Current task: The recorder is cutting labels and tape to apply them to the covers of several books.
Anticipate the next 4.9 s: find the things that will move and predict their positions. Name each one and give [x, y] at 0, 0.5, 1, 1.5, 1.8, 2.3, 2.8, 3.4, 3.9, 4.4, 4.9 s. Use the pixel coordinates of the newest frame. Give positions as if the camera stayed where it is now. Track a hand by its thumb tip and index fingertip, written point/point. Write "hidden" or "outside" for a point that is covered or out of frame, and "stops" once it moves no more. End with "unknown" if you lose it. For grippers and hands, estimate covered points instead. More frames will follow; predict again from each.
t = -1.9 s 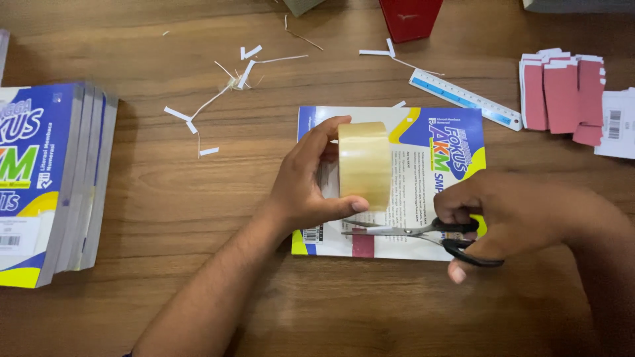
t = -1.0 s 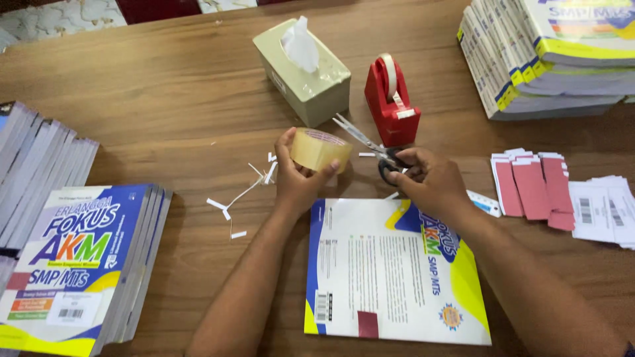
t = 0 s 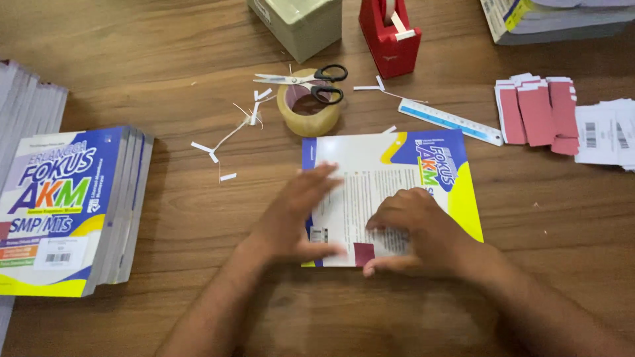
Fokus AKM book with a pink spine strip: [390, 197] [390, 197] [390, 197] [390, 197] [390, 197] [389, 199] [401, 149] [389, 144] [356, 167] [213, 176] [58, 200]
left hand: [344, 252]/[341, 175] [362, 260]/[357, 188] [362, 241]/[355, 186] [341, 201]/[353, 190] [342, 202]/[353, 192] [387, 281]/[385, 213] [343, 207]/[335, 181] [291, 178]/[304, 165] [276, 209]/[251, 172] [109, 224]/[96, 202] outside
right hand: [367, 262]/[373, 228] [368, 244]/[386, 242] [374, 226]/[391, 230] [377, 222]/[390, 225] [369, 219]/[392, 228] [468, 167]/[459, 179] [524, 142]/[516, 139] [450, 189]/[454, 196] [410, 209]/[410, 196] [291, 206]/[286, 194] [90, 227]/[103, 220]

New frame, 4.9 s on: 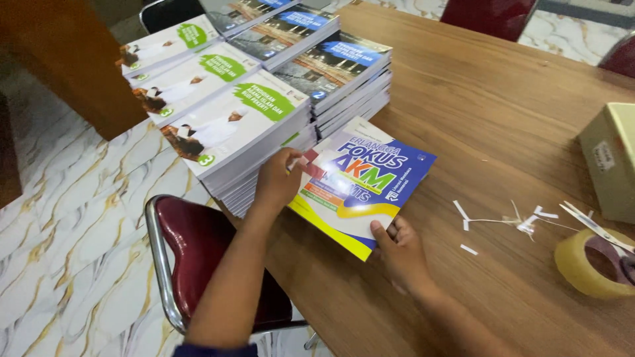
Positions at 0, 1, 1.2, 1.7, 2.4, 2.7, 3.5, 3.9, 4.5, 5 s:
black-handled scissors: [610, 238] [610, 238] [610, 238] [610, 238] [610, 238] [610, 238] [610, 238] [610, 238] outside outside
Fokus AKM book with a pink spine strip: [359, 186] [363, 192] [396, 232] outside outside stops
left hand: [303, 164]/[300, 158] [302, 210]/[288, 197] [344, 238]/[345, 243] outside outside outside outside outside outside outside
right hand: [374, 223]/[376, 221] [388, 222]/[389, 212] [442, 273]/[443, 263] outside outside outside outside outside [634, 283]/outside outside

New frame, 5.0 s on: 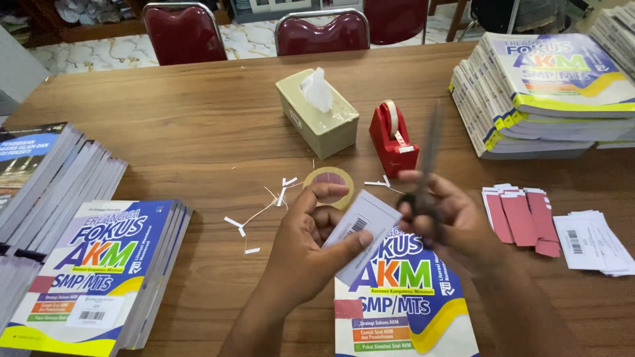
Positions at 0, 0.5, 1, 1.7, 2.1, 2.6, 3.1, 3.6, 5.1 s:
black-handled scissors: [423, 193] [462, 205] [442, 228] [383, 261] [387, 260] [386, 260] [388, 264] [389, 263] [384, 255]
white barcode label: [361, 236] [376, 245] [346, 255] [334, 250] [335, 251] [335, 251] [330, 250] [331, 251] [323, 245]
left hand: [363, 239]/[347, 194] [314, 264]/[313, 193] [380, 254]/[384, 252] [369, 249]/[365, 248] [370, 249]/[368, 248] [371, 249]/[369, 248] [368, 249]/[368, 248] [369, 251]/[365, 251] [360, 247]/[355, 234]
right hand: [425, 221]/[404, 176] [430, 238]/[431, 205] [413, 268]/[412, 220] [371, 313]/[359, 260] [375, 312]/[362, 263] [374, 311]/[362, 260] [380, 318]/[368, 276] [383, 321]/[369, 284] [371, 313]/[372, 288]

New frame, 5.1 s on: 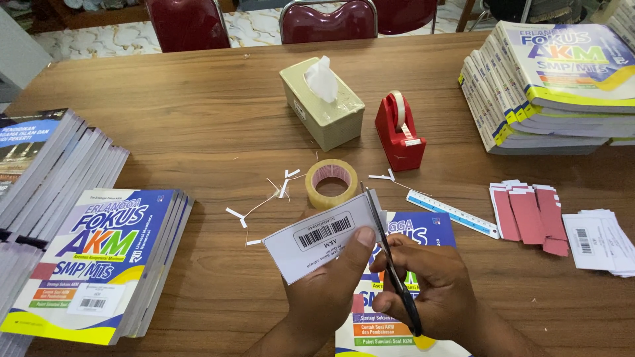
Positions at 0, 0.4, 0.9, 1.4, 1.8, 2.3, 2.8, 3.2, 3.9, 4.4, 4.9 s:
black-handled scissors: [386, 248] [377, 256] [390, 260] [390, 260] [389, 260] [390, 260] [397, 251] [407, 252] [395, 260] stops
white barcode label: [324, 237] [314, 242] [333, 253] [332, 252] [333, 254] [332, 254] [326, 246] [329, 238] [326, 247] [328, 243] [327, 237]
left hand: [363, 240]/[358, 226] [350, 232]/[345, 230] [372, 239]/[375, 244] [371, 241]/[364, 237] [373, 243]/[364, 235] [371, 243]/[358, 234] [370, 243]/[366, 236] [367, 242]/[368, 243] [372, 246]/[360, 228] [372, 249]/[369, 233] [368, 249]/[365, 236]
right hand: [373, 305]/[374, 281] [363, 312]/[370, 287] [370, 312]/[376, 289] [368, 310]/[378, 286] [371, 311]/[367, 271] [371, 313]/[378, 286] [388, 311]/[390, 277] [401, 312]/[403, 275] [380, 320]/[380, 279] [379, 327]/[389, 293] [395, 331]/[398, 292]

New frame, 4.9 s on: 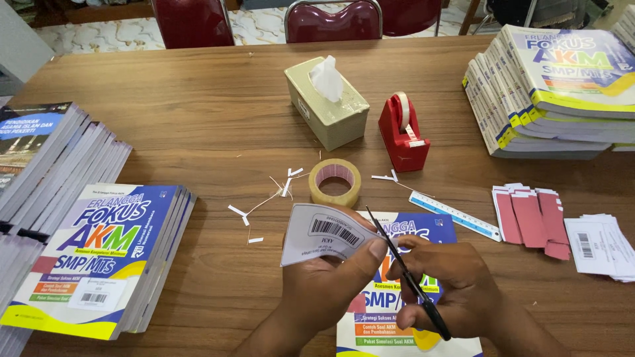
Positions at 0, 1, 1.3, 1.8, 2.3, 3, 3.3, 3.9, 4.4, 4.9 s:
white barcode label: [331, 236] [321, 226] [322, 227] [322, 227] [317, 222] [334, 229] [346, 235] stops
left hand: [373, 249]/[370, 235] [362, 252]/[349, 245] [361, 252]/[350, 248] [363, 248]/[350, 248] [339, 227]/[337, 232] [352, 235]/[351, 237] [364, 243]/[361, 242] [365, 246]/[362, 248] [366, 248]/[361, 253] [366, 248]/[361, 247]
right hand: [399, 332]/[402, 292] [403, 329]/[399, 288] [402, 323]/[403, 291] [399, 318]/[399, 284] [398, 313]/[399, 279] [391, 318]/[387, 272] [389, 323]/[398, 288] [389, 321]/[391, 292] [389, 318]/[408, 301] [384, 314]/[383, 283]

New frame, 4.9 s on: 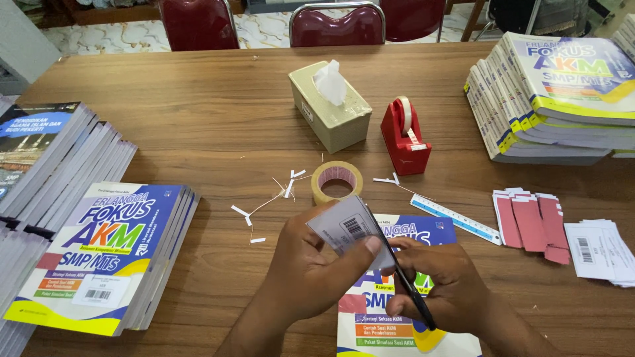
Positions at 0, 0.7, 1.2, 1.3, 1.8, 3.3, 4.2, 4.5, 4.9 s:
black-handled scissors: [395, 260] [397, 263] [395, 258] [395, 258] [393, 257] [394, 261] [451, 207] [454, 195] [445, 196]
white barcode label: [351, 234] [365, 250] [364, 250] [364, 250] [364, 249] [337, 250] [412, 293] [403, 296] [396, 300]
left hand: [370, 246]/[366, 245] [369, 235]/[367, 233] [368, 235]/[367, 236] [369, 236]/[367, 235] [368, 237]/[365, 235] [350, 247]/[347, 249] [401, 299]/[401, 259] [401, 337]/[398, 294] [394, 338]/[392, 295]
right hand: [387, 312]/[385, 283] [386, 315]/[387, 280] [383, 311]/[390, 284] [383, 310]/[387, 282] [380, 308]/[389, 283] [389, 313]/[394, 288] [457, 243]/[466, 203] [453, 212]/[469, 206] [463, 212]/[458, 207]

